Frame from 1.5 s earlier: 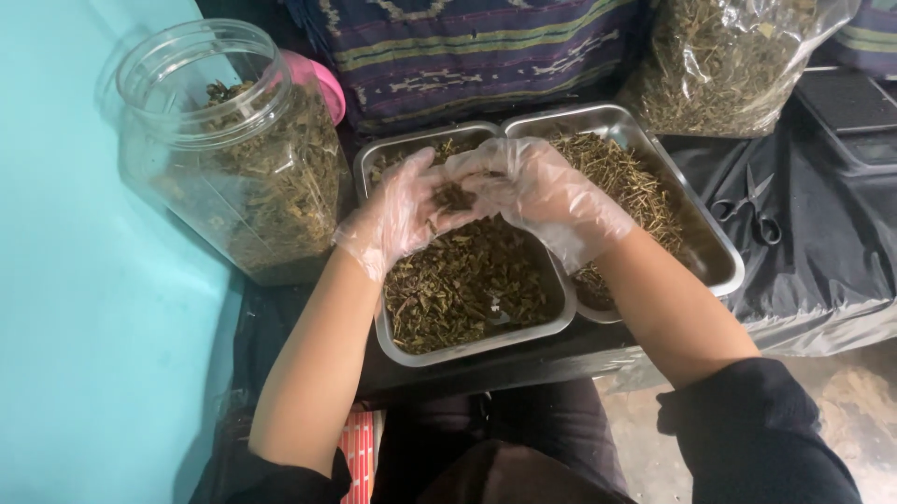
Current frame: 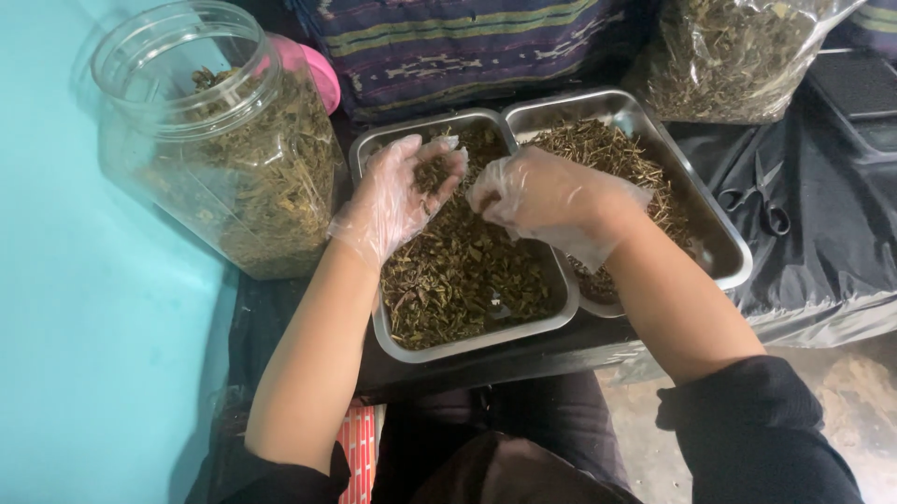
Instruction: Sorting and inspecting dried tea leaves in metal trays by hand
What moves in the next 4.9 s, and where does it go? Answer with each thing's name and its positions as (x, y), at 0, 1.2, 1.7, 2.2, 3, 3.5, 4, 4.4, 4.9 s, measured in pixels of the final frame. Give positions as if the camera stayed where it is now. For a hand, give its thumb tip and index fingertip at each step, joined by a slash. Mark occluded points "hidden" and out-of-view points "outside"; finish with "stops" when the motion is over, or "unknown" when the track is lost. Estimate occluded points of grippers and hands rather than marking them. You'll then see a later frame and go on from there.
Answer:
handful of dried tea leaves: (430, 175) (443, 196) (427, 174) (427, 173) (423, 171) (430, 175) (424, 171) (422, 168) (431, 174)
left hand: (415, 135)/(445, 143) (429, 129)/(475, 145) (415, 143)/(444, 147) (413, 138)/(443, 142) (409, 134)/(440, 139) (417, 136)/(446, 142) (409, 136)/(439, 139) (409, 135)/(437, 138) (417, 136)/(446, 141)
right hand: (489, 213)/(470, 211) (440, 182)/(430, 181) (470, 303)/(490, 290) (484, 192)/(474, 194) (476, 235)/(475, 225) (458, 194)/(449, 203) (468, 246)/(464, 237) (450, 242)/(429, 227) (468, 182)/(456, 176)

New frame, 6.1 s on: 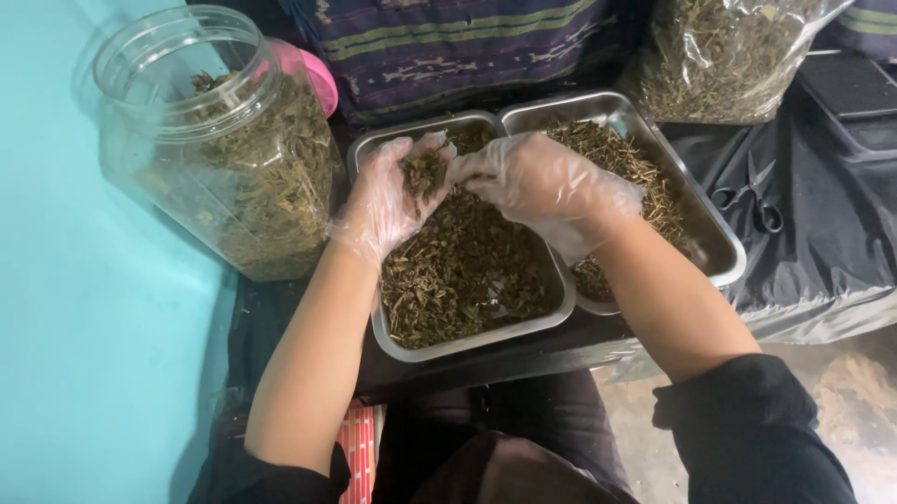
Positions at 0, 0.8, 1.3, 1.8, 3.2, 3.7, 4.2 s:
handful of dried tea leaves: (423, 174) (424, 174) (445, 183) (436, 175) (181, 43) hidden hidden
left hand: (409, 138)/(434, 138) (411, 137)/(437, 139) (437, 139)/(470, 147) (422, 139)/(448, 144) outside/(177, 11) outside outside
right hand: (471, 190)/(450, 188) (479, 189)/(471, 177) (462, 180)/(434, 140) (503, 223)/(490, 212) (527, 209)/(516, 191) (512, 230)/(486, 238) (501, 236)/(496, 241)

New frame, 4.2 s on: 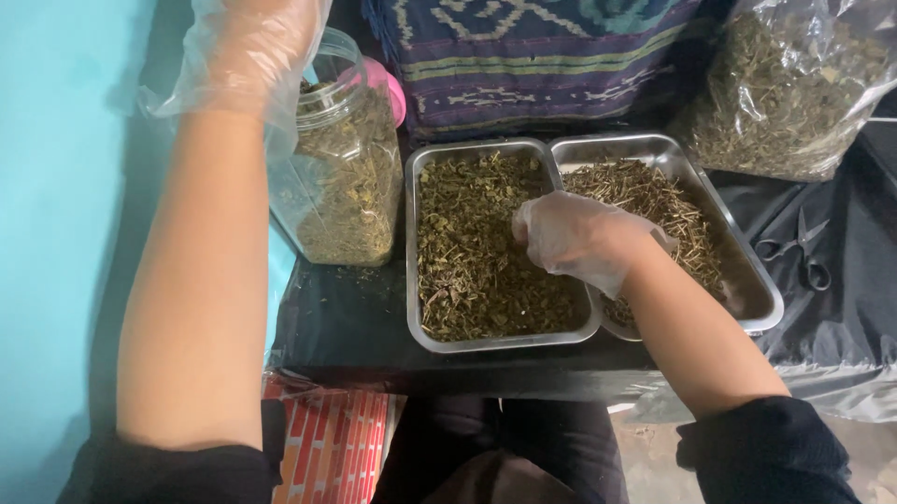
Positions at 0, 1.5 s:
left hand: outside (481, 169)/(503, 193)
right hand: (536, 255)/(531, 260) (512, 203)/(500, 196)

